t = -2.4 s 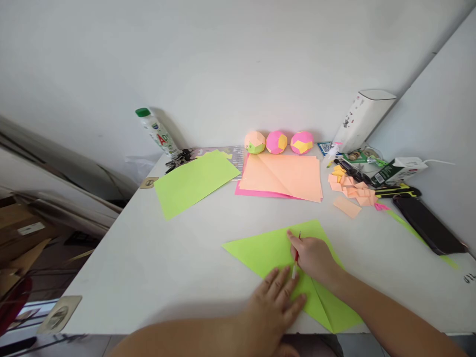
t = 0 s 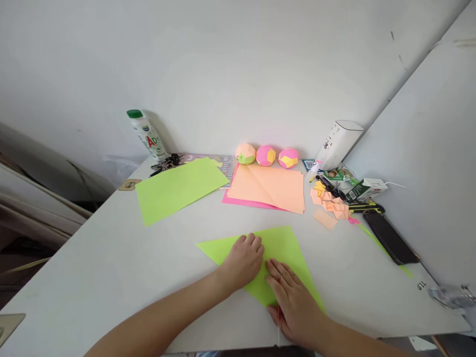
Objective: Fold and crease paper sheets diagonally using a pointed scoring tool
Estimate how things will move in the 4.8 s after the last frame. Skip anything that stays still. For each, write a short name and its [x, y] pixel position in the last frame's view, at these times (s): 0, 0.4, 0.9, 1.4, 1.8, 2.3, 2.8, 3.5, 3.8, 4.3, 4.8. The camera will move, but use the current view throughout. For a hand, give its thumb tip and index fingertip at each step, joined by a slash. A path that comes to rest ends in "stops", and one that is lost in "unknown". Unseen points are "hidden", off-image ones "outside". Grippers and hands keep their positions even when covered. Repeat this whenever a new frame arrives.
diagonally folded green paper sheet: [264, 268] [265, 268] [265, 268] [265, 268] [265, 268] [265, 268] [265, 268] [262, 241] stops
red and white pointed scoring tool: [279, 317] [311, 294] [283, 228] [281, 228] [280, 228] [280, 228] [283, 219] [295, 210] [297, 223] [302, 291] [297, 296]
left hand: [259, 255]/[256, 256] [271, 271]/[265, 242] [272, 271]/[267, 240] [271, 269]/[267, 240] [272, 270]/[267, 240] [271, 270]/[267, 239] [271, 269]/[266, 240] [258, 246]/[257, 238] [272, 272]/[261, 238] [274, 287]/[261, 237] [274, 289]/[262, 237]
right hand: [275, 303]/[264, 279] [286, 281]/[286, 287] [268, 225]/[269, 230] [268, 228]/[271, 230] [267, 228]/[271, 229] [267, 228]/[271, 230] [271, 217]/[274, 220] [279, 203]/[283, 207] [281, 219]/[286, 223] [283, 289]/[288, 294] [280, 290]/[283, 296]

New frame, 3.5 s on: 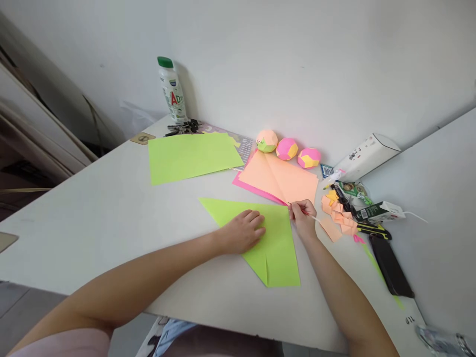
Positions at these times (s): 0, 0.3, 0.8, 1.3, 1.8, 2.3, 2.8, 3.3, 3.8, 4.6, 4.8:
diagonally folded green paper sheet: [264, 234] [245, 250] stops
red and white pointed scoring tool: [306, 214] [306, 227] [297, 295] [291, 299] [291, 298] [291, 297] [334, 246] [340, 237] [290, 249] [289, 243] [290, 247]
small peach paper rectangle: [331, 230] [331, 230] [331, 230] [331, 230] [331, 230] [331, 230] [331, 230] [328, 231] [276, 241] [274, 235] [275, 236]
left hand: [259, 238]/[260, 230] [268, 268]/[264, 231] [266, 282]/[264, 230] [266, 284]/[264, 230] [266, 284]/[264, 230] [266, 284]/[264, 230] [265, 268]/[265, 234] [248, 304]/[262, 255] [265, 255]/[261, 255] [264, 252]/[274, 244] [265, 251]/[274, 242]
right hand: [291, 202]/[295, 208] [290, 219]/[294, 224] [277, 288]/[282, 294] [274, 288]/[276, 294] [273, 288]/[277, 294] [273, 288]/[277, 296] [324, 233]/[318, 227] [334, 238]/[328, 238] [286, 248]/[274, 245] [285, 244]/[275, 237] [288, 246]/[277, 239]

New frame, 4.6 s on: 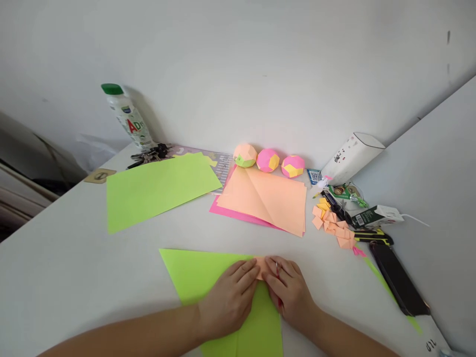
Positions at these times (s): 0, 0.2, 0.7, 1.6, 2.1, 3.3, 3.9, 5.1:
red and white pointed scoring tool: [279, 278] [281, 283] [282, 284] [285, 279] [286, 280] [292, 275] [292, 282] [290, 285]
left hand: [251, 295]/[262, 280] [252, 293]/[262, 279] [250, 292]/[260, 279] [250, 283]/[260, 276] [248, 283]/[257, 278] stops
right hand: [274, 280]/[261, 272] [278, 281]/[266, 274] [280, 280]/[267, 275] [278, 277]/[270, 274] [275, 278]/[271, 277] [281, 270]/[276, 272] [280, 275]/[277, 278] [281, 278]/[275, 278]

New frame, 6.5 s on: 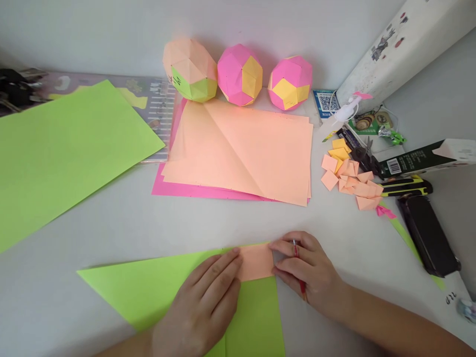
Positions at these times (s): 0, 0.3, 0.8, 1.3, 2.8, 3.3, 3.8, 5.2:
red and white pointed scoring tool: [300, 270] [301, 268] [301, 273] [301, 272] [261, 255] [259, 255] [259, 256] [288, 238]
small peach paper rectangle: [256, 262] [256, 262] [255, 261] [255, 262] [249, 271] stops
left hand: [234, 290]/[243, 286] [232, 294]/[242, 288] [232, 299]/[243, 287] [232, 300]/[243, 287] [253, 303]/[246, 283] [249, 304]/[247, 284] [250, 303]/[247, 283] [246, 286]/[247, 265]
right hand: [281, 261]/[279, 273] [279, 263]/[281, 272] [281, 267]/[284, 279] [281, 265]/[287, 281] [230, 247]/[244, 254] [228, 246]/[243, 254] [227, 247]/[243, 255] [268, 214]/[260, 213]

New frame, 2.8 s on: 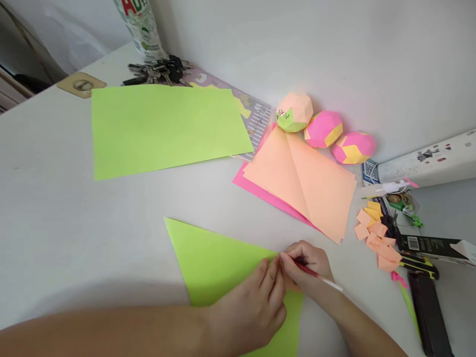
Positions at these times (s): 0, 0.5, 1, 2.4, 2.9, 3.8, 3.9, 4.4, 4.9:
diagonally folded green paper sheet: [238, 291] [238, 291] [238, 291] [238, 291] [238, 291] [248, 259] [247, 258] [245, 265] [245, 265]
red and white pointed scoring tool: [309, 272] [309, 272] [309, 272] [337, 267] [314, 259] [320, 339] [315, 337] [312, 341] [314, 344]
small peach paper rectangle: [291, 282] [291, 282] [291, 282] [291, 282] [290, 255] [284, 348] [283, 347] [281, 342] [275, 331]
left hand: [280, 314]/[277, 293] [280, 313]/[278, 294] [281, 313]/[278, 294] [272, 297]/[276, 277] [271, 254]/[269, 254] [267, 237]/[269, 225] [267, 243]/[262, 234] [265, 277]/[263, 274] [268, 314]/[261, 291]
right hand: [283, 255]/[289, 266] [282, 254]/[289, 266] [282, 254]/[288, 266] [329, 242]/[317, 238] [299, 249]/[302, 238] [298, 324]/[297, 314] [294, 324]/[293, 319] [294, 320]/[288, 317] [293, 316]/[288, 315]

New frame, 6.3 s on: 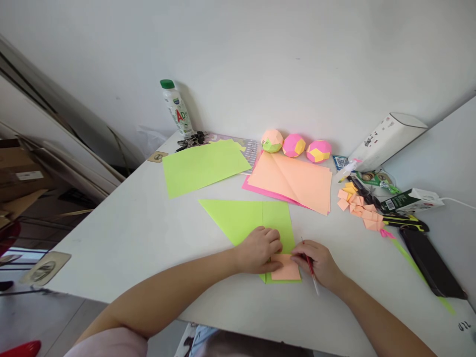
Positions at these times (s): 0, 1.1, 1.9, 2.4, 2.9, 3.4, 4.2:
red and white pointed scoring tool: [311, 269] [311, 269] [314, 269] [313, 270] [312, 273] [316, 280] [318, 280]
left hand: [279, 266]/[276, 252] [280, 266]/[274, 254] [281, 264]/[270, 261] [281, 265]/[277, 255] [281, 277]/[279, 261] [281, 279]/[282, 259] [280, 285]/[283, 259]
right hand: [294, 255]/[291, 257] [295, 255]/[293, 258] [294, 260]/[296, 262] [295, 262]/[294, 261] [295, 265]/[293, 264] [296, 278]/[292, 261] [297, 277]/[291, 262]

